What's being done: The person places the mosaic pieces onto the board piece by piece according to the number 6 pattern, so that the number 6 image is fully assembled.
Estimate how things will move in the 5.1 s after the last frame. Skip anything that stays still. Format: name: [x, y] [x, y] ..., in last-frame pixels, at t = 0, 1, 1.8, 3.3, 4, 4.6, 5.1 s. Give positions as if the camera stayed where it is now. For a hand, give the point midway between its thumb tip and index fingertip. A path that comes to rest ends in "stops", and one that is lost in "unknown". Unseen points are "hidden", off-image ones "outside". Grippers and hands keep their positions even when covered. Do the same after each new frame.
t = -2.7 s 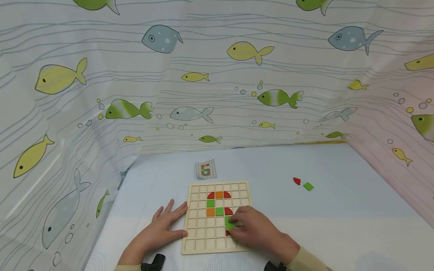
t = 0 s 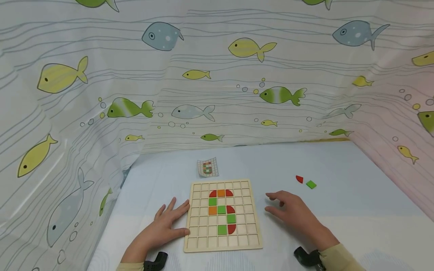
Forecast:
red quarter-circle mosaic tile: [300, 179] [299, 179] [299, 179] [255, 195] [227, 215] [213, 229] [212, 229]
right hand: [263, 204] [293, 180] [297, 182] [250, 200] [223, 219] [207, 234] [207, 234]

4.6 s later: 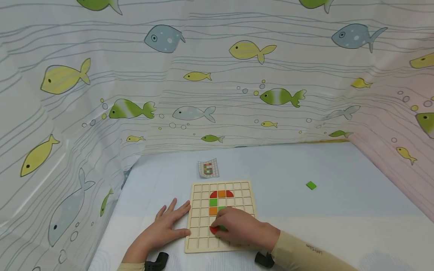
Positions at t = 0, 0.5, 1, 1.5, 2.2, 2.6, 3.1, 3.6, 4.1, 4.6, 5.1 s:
green square mosaic tile: [311, 185] [311, 185] [311, 185] [311, 185] [311, 185] [311, 185] [312, 185] [312, 184] [300, 183] [278, 187] [255, 200]
right hand: [208, 234] [208, 234] [213, 229] [242, 209] [283, 190] [298, 186] [307, 185] [308, 187] [296, 186] [274, 190] [250, 202]

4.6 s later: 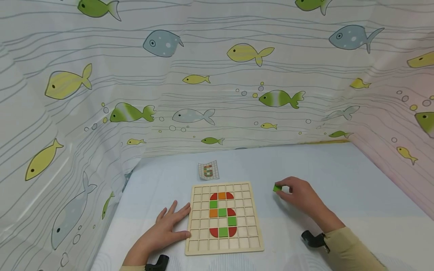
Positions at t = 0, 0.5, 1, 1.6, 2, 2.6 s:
green square mosaic tile: [277, 188] [254, 201] [235, 210] [219, 221] [214, 223] hidden
right hand: [274, 191] [249, 203] [229, 213] [212, 224] [209, 227] unknown

